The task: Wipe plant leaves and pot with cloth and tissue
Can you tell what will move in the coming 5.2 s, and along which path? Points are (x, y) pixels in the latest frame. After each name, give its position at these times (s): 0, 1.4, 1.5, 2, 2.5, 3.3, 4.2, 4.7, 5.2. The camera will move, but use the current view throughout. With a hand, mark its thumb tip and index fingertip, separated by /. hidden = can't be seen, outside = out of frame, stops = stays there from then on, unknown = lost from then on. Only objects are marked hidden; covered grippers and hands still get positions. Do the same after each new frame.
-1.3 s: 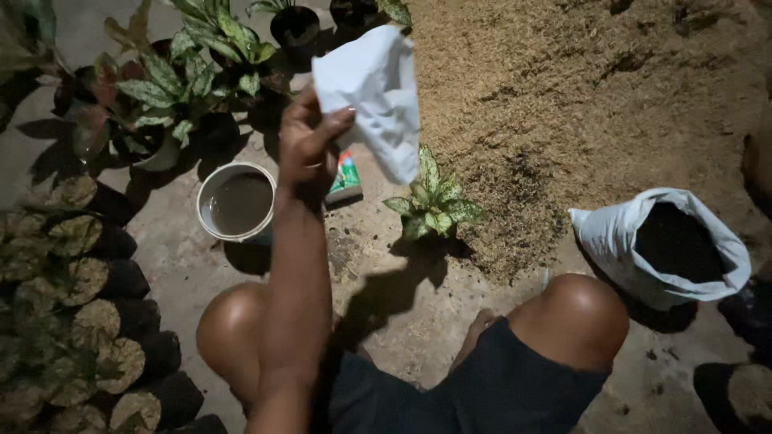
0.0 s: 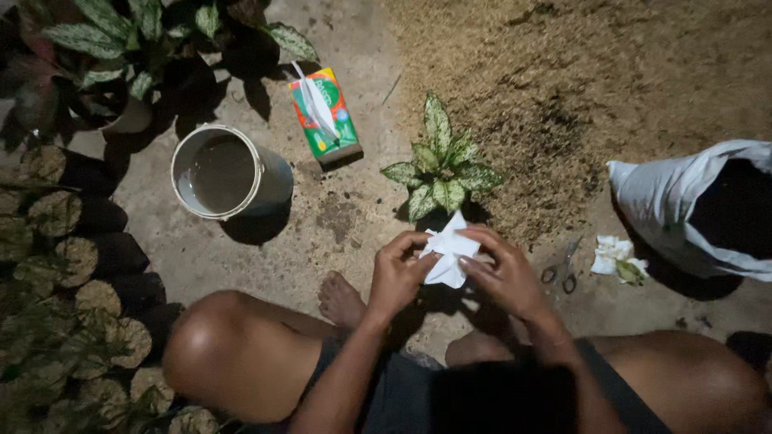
white tissue: (449, 251) (528, 221) (553, 213) (535, 207) (484, 205) (434, 203) (427, 217) (431, 224) (439, 234)
left hand: (439, 260)/(436, 245) (406, 254)/(418, 229) (434, 253)/(432, 252) (451, 203)/(442, 220) (444, 241)/(428, 246) (443, 241)/(426, 233) (448, 243)/(428, 240) (449, 244)/(430, 242) (410, 228)/(431, 234)
right hand: (457, 277)/(460, 241) (527, 244)/(537, 230) (547, 230)/(559, 221) (535, 219)/(546, 213) (484, 217)/(490, 203) (444, 222)/(432, 213) (441, 231)/(426, 222) (444, 235)/(432, 226) (448, 252)/(435, 242)

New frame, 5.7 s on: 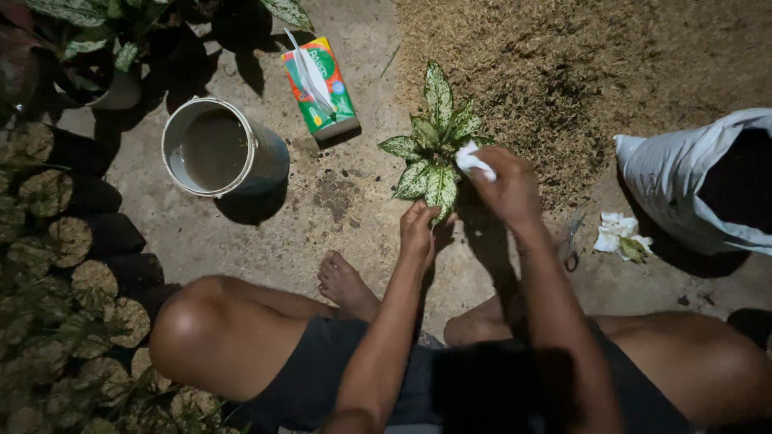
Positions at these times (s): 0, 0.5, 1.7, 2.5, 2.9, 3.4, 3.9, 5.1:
white tissue: (473, 160) (457, 193) (437, 182) (510, 231) (462, 213) (463, 191) (491, 194) (442, 162)
left hand: (443, 211)/(431, 217) (440, 212)/(429, 215) (446, 219)/(433, 201) (440, 239)/(434, 229) (434, 222)/(445, 192) (381, 196)/(424, 159) (449, 208)/(465, 163) (413, 163)/(424, 154)
right hand: (466, 181)/(466, 164) (455, 206)/(454, 196) (443, 203)/(433, 188) (517, 245)/(512, 234) (479, 235)/(464, 219) (488, 203)/(478, 190) (491, 205)/(495, 195) (444, 175)/(436, 160)

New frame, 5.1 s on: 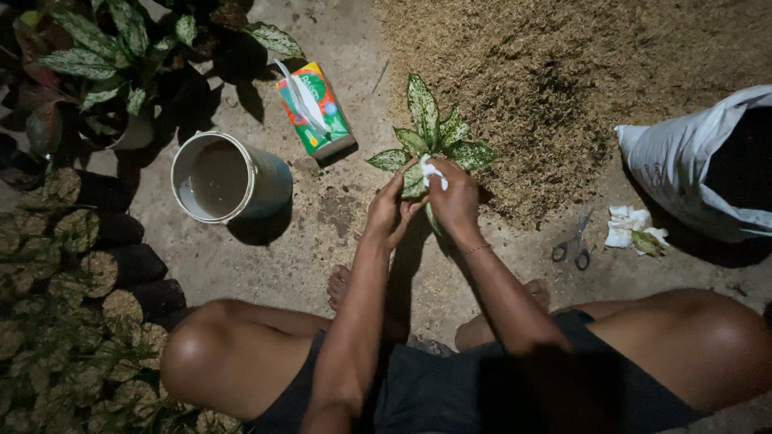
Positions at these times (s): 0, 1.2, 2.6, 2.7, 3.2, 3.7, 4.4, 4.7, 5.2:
white tissue: (432, 172) (435, 176) (404, 201) (408, 201) (412, 166) (417, 188) (436, 179) (421, 176) (404, 190)
left hand: (404, 176)/(415, 165) (400, 177)/(406, 169) (364, 169)/(424, 177) (364, 170)/(424, 175) (339, 181)/(417, 152) (334, 176)/(380, 150) (416, 213)/(405, 192) (418, 213)/(412, 183) (385, 191)/(409, 184)
right hand: (435, 184)/(427, 171) (433, 181)/(433, 171) (407, 208)/(396, 199) (412, 209)/(399, 199) (419, 194)/(413, 179) (425, 214)/(418, 200) (442, 196)/(437, 187) (429, 190)/(424, 182) (413, 206)/(404, 195)

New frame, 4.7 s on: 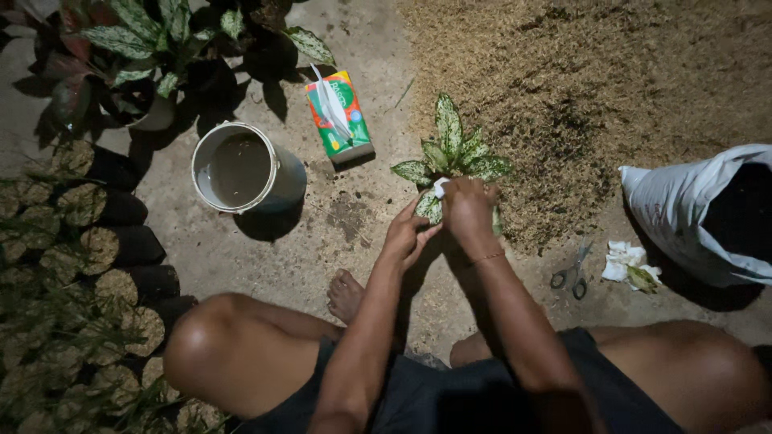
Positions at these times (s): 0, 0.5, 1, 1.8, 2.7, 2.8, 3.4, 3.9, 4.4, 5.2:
white tissue: (440, 188) (423, 200) (416, 224) (438, 184) (427, 228) (426, 238) (463, 250) (443, 232) (421, 210) (424, 242)
left hand: (434, 223)/(430, 194) (405, 198)/(428, 195) (374, 203)/(413, 202) (435, 211)/(438, 194) (418, 206)/(427, 191) (418, 203)/(421, 193) (449, 222)/(450, 185) (430, 217)/(421, 199) (385, 204)/(427, 201) (424, 209)/(422, 200)
right hand: (447, 203)/(443, 194) (430, 216)/(422, 205) (422, 236)/(415, 229) (439, 201)/(434, 193) (433, 236)/(430, 232) (434, 249)/(427, 244) (473, 260)/(469, 256) (441, 218)/(465, 201) (421, 234)/(408, 221) (432, 216)/(440, 219)

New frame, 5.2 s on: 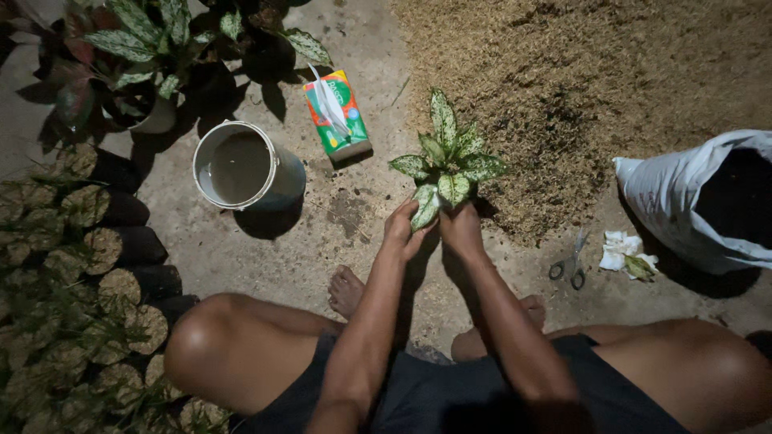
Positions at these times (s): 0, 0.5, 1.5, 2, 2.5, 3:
white tissue: (422, 233) (425, 252) (523, 209) (454, 186) (443, 193) (432, 203)
left hand: (422, 201)/(420, 193) (409, 188)/(431, 194) (447, 219)/(435, 207) (415, 205)/(426, 207) (443, 228)/(435, 195) (405, 207)/(433, 198)
right hand: (430, 207)/(438, 211) (439, 263)/(428, 259) (532, 221)/(518, 207) (468, 211)/(458, 198) (449, 201)/(444, 200) (442, 215)/(430, 208)

